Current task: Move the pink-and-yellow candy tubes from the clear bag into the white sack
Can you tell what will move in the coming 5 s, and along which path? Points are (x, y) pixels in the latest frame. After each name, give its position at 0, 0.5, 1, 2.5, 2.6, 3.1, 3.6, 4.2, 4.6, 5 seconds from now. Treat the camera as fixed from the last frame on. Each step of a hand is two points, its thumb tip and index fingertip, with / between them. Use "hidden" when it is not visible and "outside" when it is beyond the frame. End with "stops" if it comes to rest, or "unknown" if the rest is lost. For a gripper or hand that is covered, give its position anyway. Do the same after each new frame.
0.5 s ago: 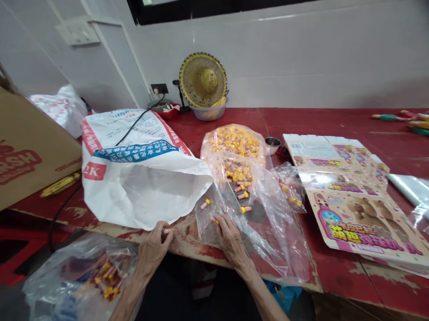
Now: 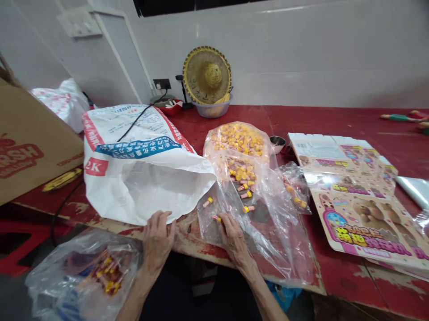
pink candy tube with yellow cap: (168, 227) (165, 227) (165, 227) (150, 237) stops
left hand: (172, 219)/(171, 212) (201, 202)/(196, 189) (195, 205)/(197, 201) (176, 216)/(178, 213) stops

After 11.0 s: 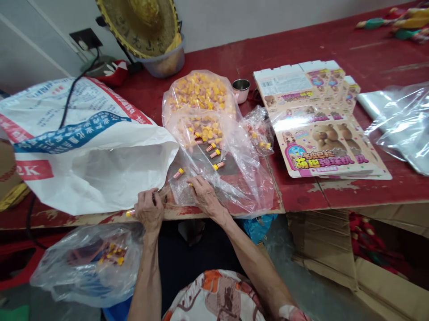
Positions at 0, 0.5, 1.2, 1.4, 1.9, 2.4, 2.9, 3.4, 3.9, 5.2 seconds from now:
pink candy tube with yellow cap: (131, 213) (131, 213) (131, 213) (131, 213) (131, 214) (138, 212) (151, 207) (164, 203) (177, 198) (176, 198)
pink candy tube with yellow cap: (190, 184) (190, 184) (192, 183) (192, 183) (194, 182) (190, 188) (195, 189) (193, 190) (186, 190) (181, 201)
left hand: (154, 192)/(158, 190) (154, 193)/(157, 190) (155, 192)/(157, 190) (155, 193)/(156, 190) (155, 194)/(158, 192) (159, 197)/(167, 194) (144, 207)/(141, 199) (153, 203)/(156, 199) (162, 196)/(163, 193) (173, 199)/(175, 190)
right hand: (191, 186)/(184, 182) (192, 186)/(184, 183) (191, 185)/(184, 183) (191, 185)/(185, 183) (194, 184)/(187, 182) (191, 189)/(184, 188) (193, 190)/(190, 187) (194, 191)/(189, 187) (185, 190)/(184, 185) (183, 200)/(173, 198)

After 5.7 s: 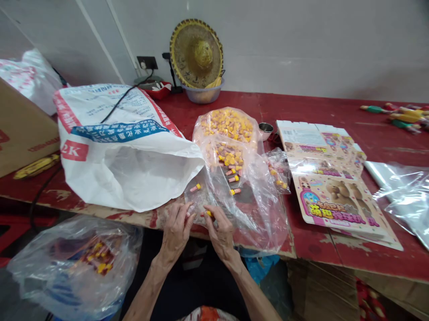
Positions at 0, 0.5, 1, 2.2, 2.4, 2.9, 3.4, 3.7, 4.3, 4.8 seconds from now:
pink candy tube with yellow cap: (190, 211) hidden hidden (189, 212) (183, 208) (194, 203) (204, 198) stops
pink candy tube with yellow cap: (207, 213) (204, 219) (215, 211) (222, 204) (227, 204) (225, 205) (224, 204) (224, 205) (204, 205) (202, 210)
left hand: (192, 213)/(193, 202) (197, 213)/(200, 203) (196, 217)/(195, 208) (182, 207)/(180, 207) (183, 205)/(182, 206) (193, 209)/(195, 207) (186, 210)/(189, 202) (159, 214)/(163, 209) (174, 215)/(183, 213) (157, 214)/(162, 209)
right hand: (208, 212)/(201, 205) (204, 219)/(198, 214) (213, 211)/(208, 205) (221, 205)/(215, 200) (226, 203)/(221, 200) (223, 204)/(218, 202) (223, 204)/(218, 202) (223, 204)/(218, 202) (204, 207)/(198, 201) (200, 210)/(195, 206)

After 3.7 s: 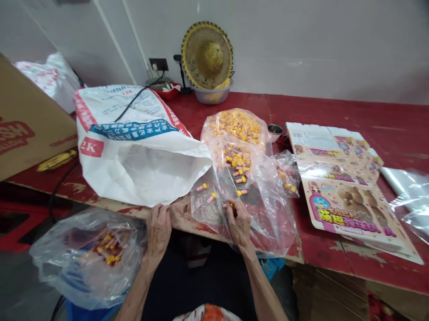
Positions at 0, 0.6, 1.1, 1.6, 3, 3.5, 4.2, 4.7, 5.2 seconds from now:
pink candy tube with yellow cap: (230, 205) (211, 204) stops
left hand: (166, 210)/(170, 206) (181, 212)/(189, 211) (164, 210)/(170, 206) (170, 207)/(175, 202) stops
right hand: (229, 204)/(225, 202) (210, 206)/(205, 200) (206, 209)/(201, 205) stops

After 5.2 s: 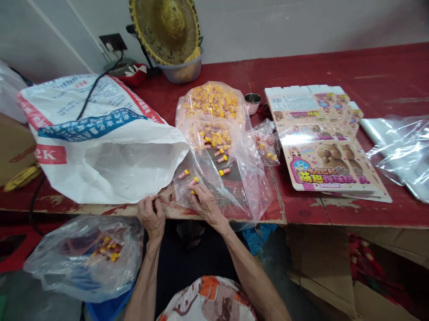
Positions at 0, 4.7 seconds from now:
pink candy tube with yellow cap: (194, 181) (199, 194)
left hand: (156, 198)/(159, 197) (199, 193)/(198, 190)

